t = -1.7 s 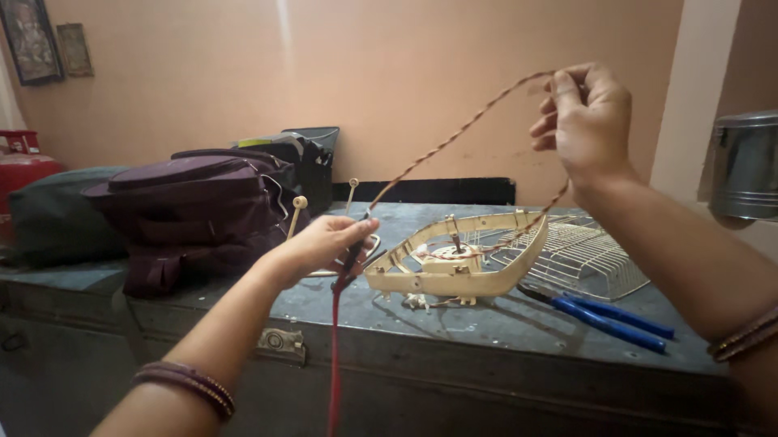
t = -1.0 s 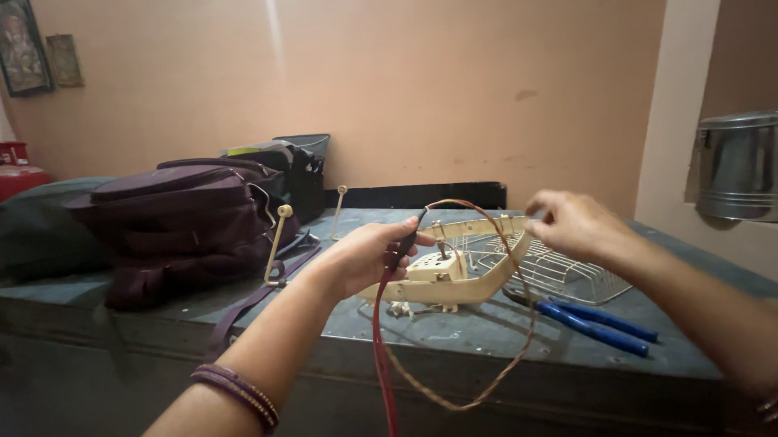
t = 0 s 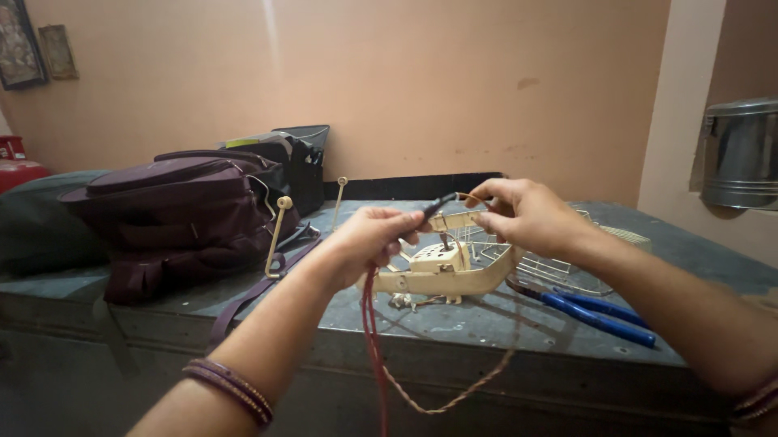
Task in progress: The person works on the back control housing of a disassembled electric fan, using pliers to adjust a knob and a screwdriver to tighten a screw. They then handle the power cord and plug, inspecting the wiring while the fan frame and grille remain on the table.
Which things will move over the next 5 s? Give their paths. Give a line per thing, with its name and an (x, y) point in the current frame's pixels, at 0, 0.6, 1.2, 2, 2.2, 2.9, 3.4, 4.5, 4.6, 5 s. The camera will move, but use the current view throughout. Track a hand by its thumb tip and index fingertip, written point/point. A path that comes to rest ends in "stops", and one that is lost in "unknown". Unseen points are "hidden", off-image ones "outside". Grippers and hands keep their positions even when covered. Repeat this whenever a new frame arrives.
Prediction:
red and twisted orange power cord: (435, 206) (385, 146) (351, 146) (384, 207) (393, 218) (515, 287) (473, 263) (511, 297) (514, 297) (519, 303)
left hand: (419, 217)/(428, 232) (376, 165)/(385, 176) (343, 162)/(360, 175) (371, 216)/(363, 217) (383, 223)/(380, 218) (487, 275)/(497, 271) (429, 306)/(426, 279) (459, 260)/(475, 251) (459, 267)/(474, 247) (433, 283)/(411, 272)
right hand: (477, 216)/(472, 208) (437, 224)/(435, 237) (461, 143)/(453, 138) (489, 310)/(490, 315) (500, 385)/(505, 392) (502, 293)/(493, 287) (524, 286)/(518, 302) (499, 302)/(496, 312) (512, 311)/(512, 324) (522, 318)/(522, 336)

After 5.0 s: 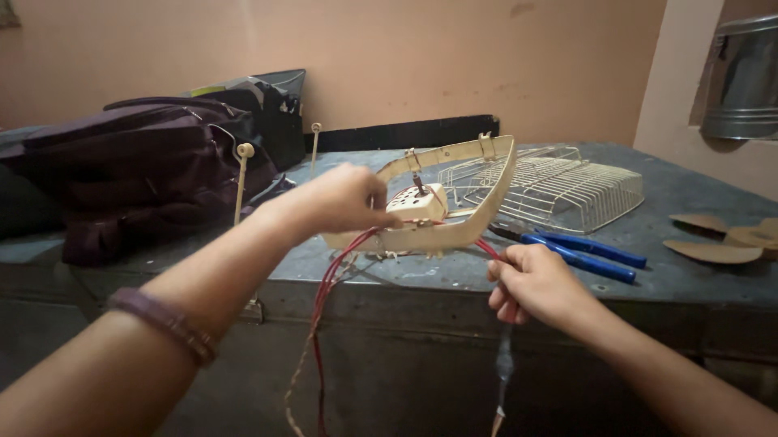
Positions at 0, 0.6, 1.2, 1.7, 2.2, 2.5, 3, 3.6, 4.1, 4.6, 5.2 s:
red and twisted orange power cord: (486, 248) (480, 269) (505, 296) (503, 276) (475, 216) (508, 234) (500, 221) (473, 214) (477, 219) (498, 225) (525, 249)
cream plastic fan frame with motor: (424, 203) (424, 203) (422, 199) (426, 186) (419, 185) stops
left hand: (395, 230)/(373, 219) (472, 244)/(479, 260) (424, 242)/(409, 224) (429, 216)/(414, 182) (437, 213)/(425, 185) (432, 211)/(415, 189) (438, 217)/(425, 191) (424, 202)/(422, 191) (475, 200)/(454, 167) (483, 194)/(469, 193) (486, 197)/(473, 198)
right hand: (490, 264)/(490, 281) (476, 284)/(482, 305) (454, 226)/(445, 230) (458, 205)/(454, 211) (482, 225)/(471, 225) (533, 255)/(526, 253) (515, 239)/(522, 225) (482, 222)/(484, 224) (483, 224)/(468, 225) (516, 233)/(506, 245) (546, 247)/(560, 250)

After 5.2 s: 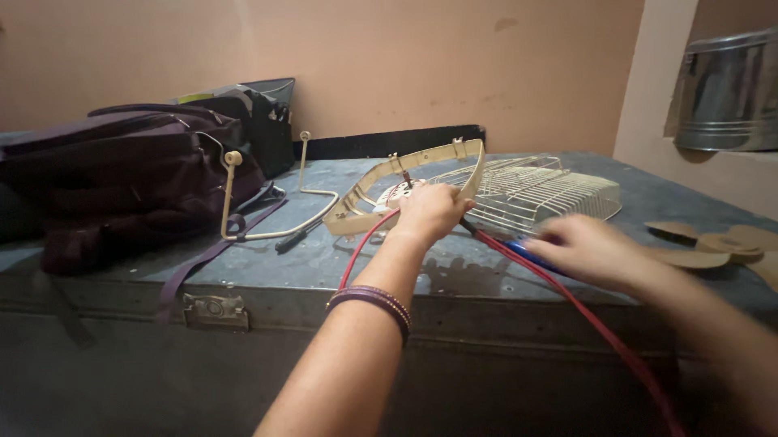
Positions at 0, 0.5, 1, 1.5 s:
red and twisted orange power cord: (511, 254) (482, 230) (541, 262) (486, 230)
right hand: (531, 251)/(545, 254) (495, 240)/(497, 255) (601, 297)/(638, 317) (502, 246)/(511, 257)

